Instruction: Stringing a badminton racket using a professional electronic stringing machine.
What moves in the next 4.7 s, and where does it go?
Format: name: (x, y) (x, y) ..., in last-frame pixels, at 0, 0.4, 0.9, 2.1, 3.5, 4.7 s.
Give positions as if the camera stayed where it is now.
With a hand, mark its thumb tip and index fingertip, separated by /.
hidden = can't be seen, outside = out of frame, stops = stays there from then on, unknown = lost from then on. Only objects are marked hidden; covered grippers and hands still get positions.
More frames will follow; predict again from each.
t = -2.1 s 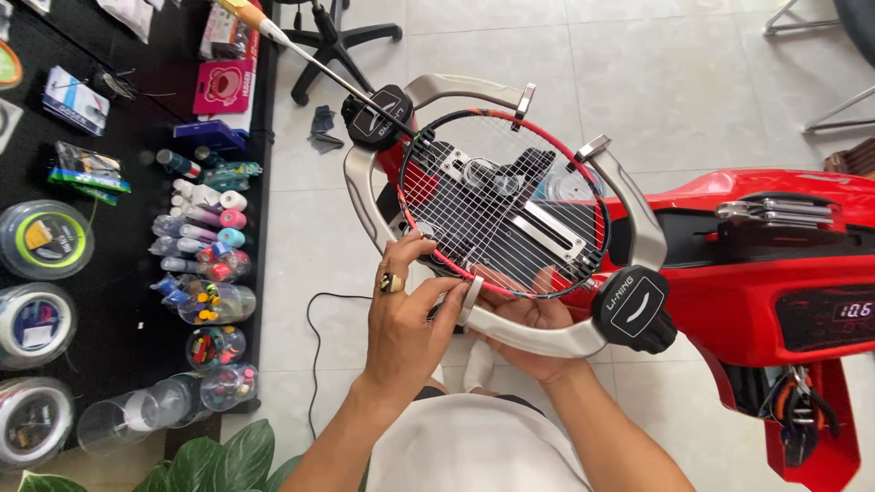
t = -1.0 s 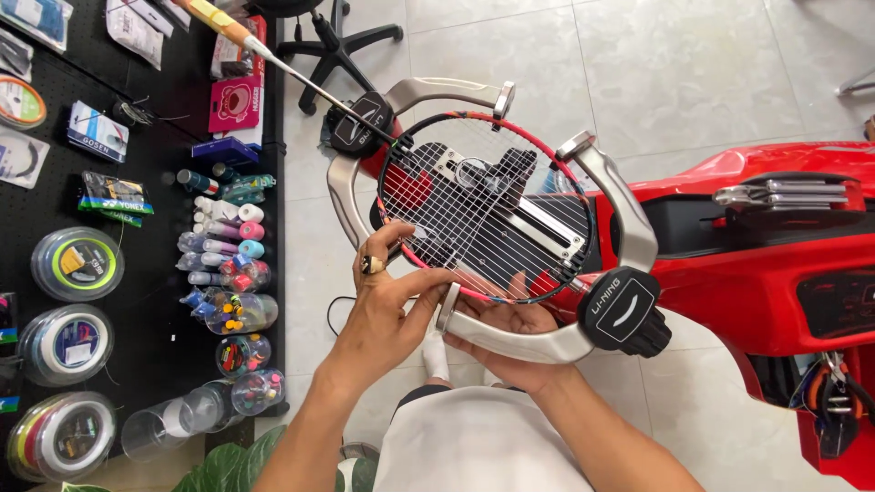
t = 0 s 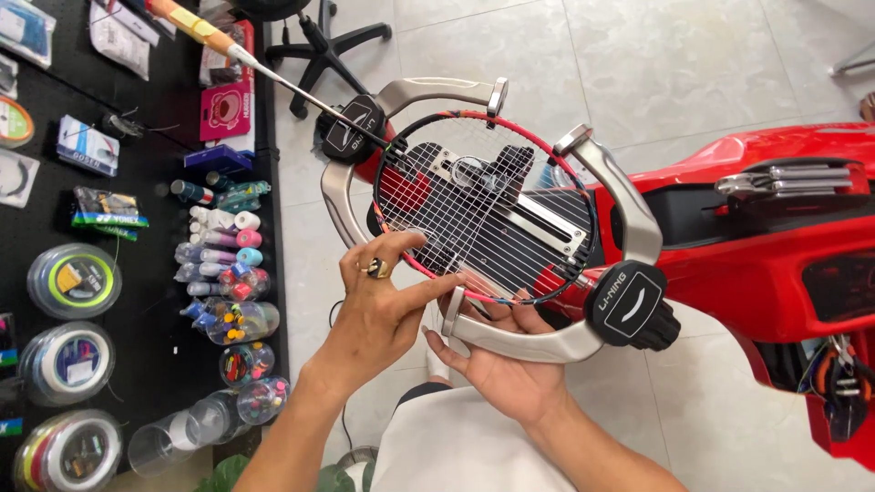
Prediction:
red and black badminton racket: (484, 208) (481, 211) (473, 215) (472, 223) (472, 226) (482, 225)
silver rotating racket mount: (489, 221) (484, 225) (475, 228) (473, 235) (474, 239) (482, 237)
thin white racket string: (463, 273) (465, 276) (463, 277) (471, 277) (477, 271) (509, 255)
left hand: (417, 298)/(464, 276) (416, 289)/(465, 281) (422, 281)/(465, 278) (429, 289)/(471, 282) (472, 333)/(476, 272) (501, 344)/(503, 256)
right hand: (520, 293)/(473, 279) (525, 295)/(477, 278) (533, 294)/(469, 279) (539, 304)/(471, 274) (539, 308)/(477, 267) (557, 302)/(508, 254)

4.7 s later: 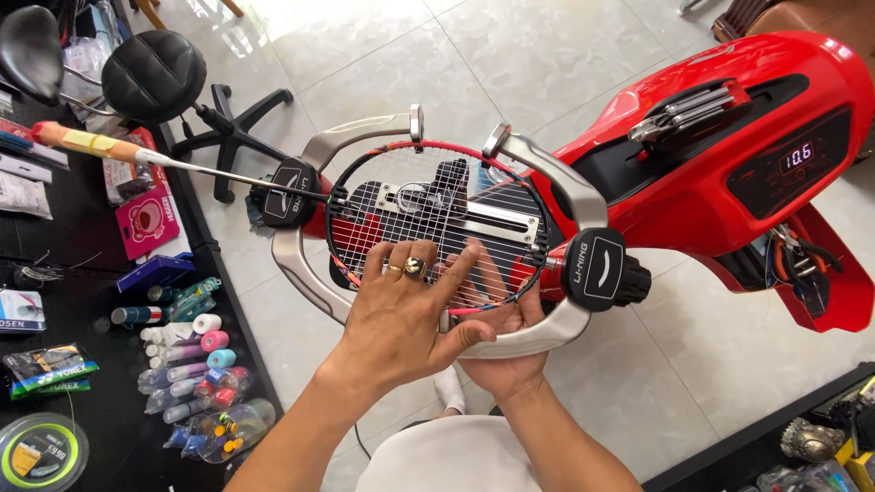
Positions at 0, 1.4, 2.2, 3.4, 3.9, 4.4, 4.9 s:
red and black badminton racket: (437, 227) (444, 206) stops
silver rotating racket mount: (442, 238) (450, 218) (454, 216) stops
thin white racket string: (473, 246) (486, 199) (491, 186) (491, 189) (495, 184) (495, 179) (496, 172)
left hand: (493, 334)/(467, 249) (517, 264)/(483, 197) (515, 257)/(490, 187) (518, 243)/(491, 189) (525, 234)/(493, 185) (526, 236)/(495, 178) (526, 233)/(494, 173)
right hand: (534, 275)/(473, 246) (559, 226)/(483, 203) (554, 215)/(485, 195) (545, 225)/(484, 200) (553, 219)/(487, 196) (543, 231)/(484, 197) (527, 217)/(484, 185)

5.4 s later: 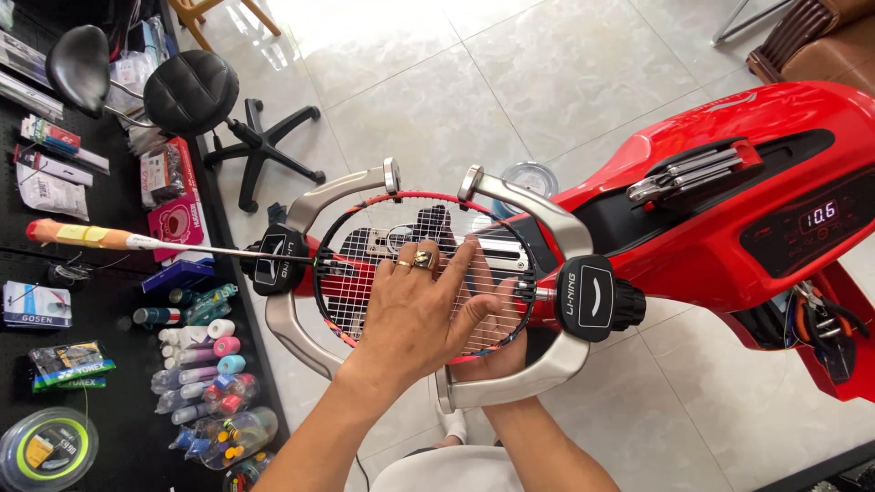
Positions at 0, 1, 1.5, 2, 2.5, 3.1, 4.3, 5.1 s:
thin white racket string: (472, 239) (472, 232) (472, 228) (473, 225) (474, 224) (474, 219) (468, 226) (467, 238)
left hand: (491, 302)/(469, 240) (495, 288)/(470, 233) (499, 287)/(470, 232) (506, 289)/(470, 225) (511, 273)/(472, 224) (513, 290)/(469, 217) (504, 298)/(465, 226) (502, 309)/(463, 243)
right hand: (515, 277)/(469, 243) (511, 270)/(468, 238) (517, 265)/(467, 231) (518, 262)/(462, 225) (510, 266)/(465, 233) (519, 262)/(459, 228) (518, 273)/(465, 235) (517, 279)/(465, 245)

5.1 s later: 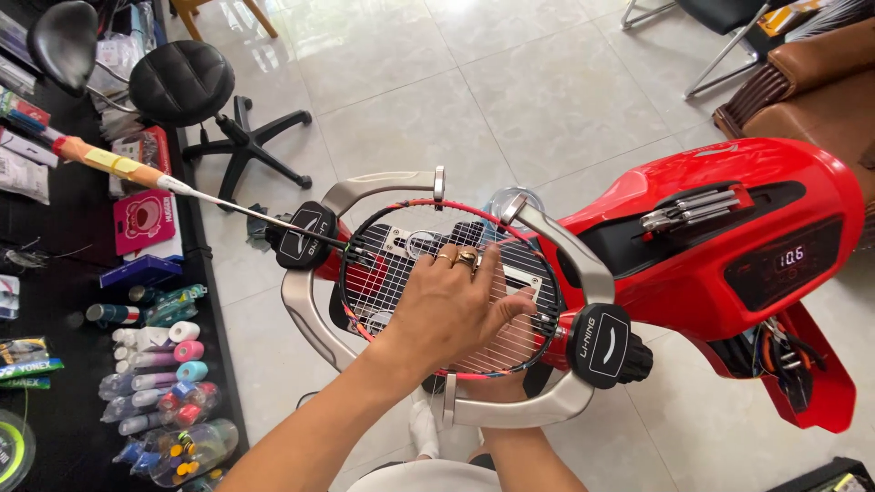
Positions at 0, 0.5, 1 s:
silver rotating racket mount: (451, 299) (436, 310) (438, 306)
thin white racket string: (492, 243) (485, 223) (502, 244)
left hand: (533, 310)/(491, 247) (490, 244)/(483, 226) (502, 243)/(505, 235)
right hand: (534, 286)/(484, 251) (456, 346)/(424, 308) (662, 479)/(624, 443)

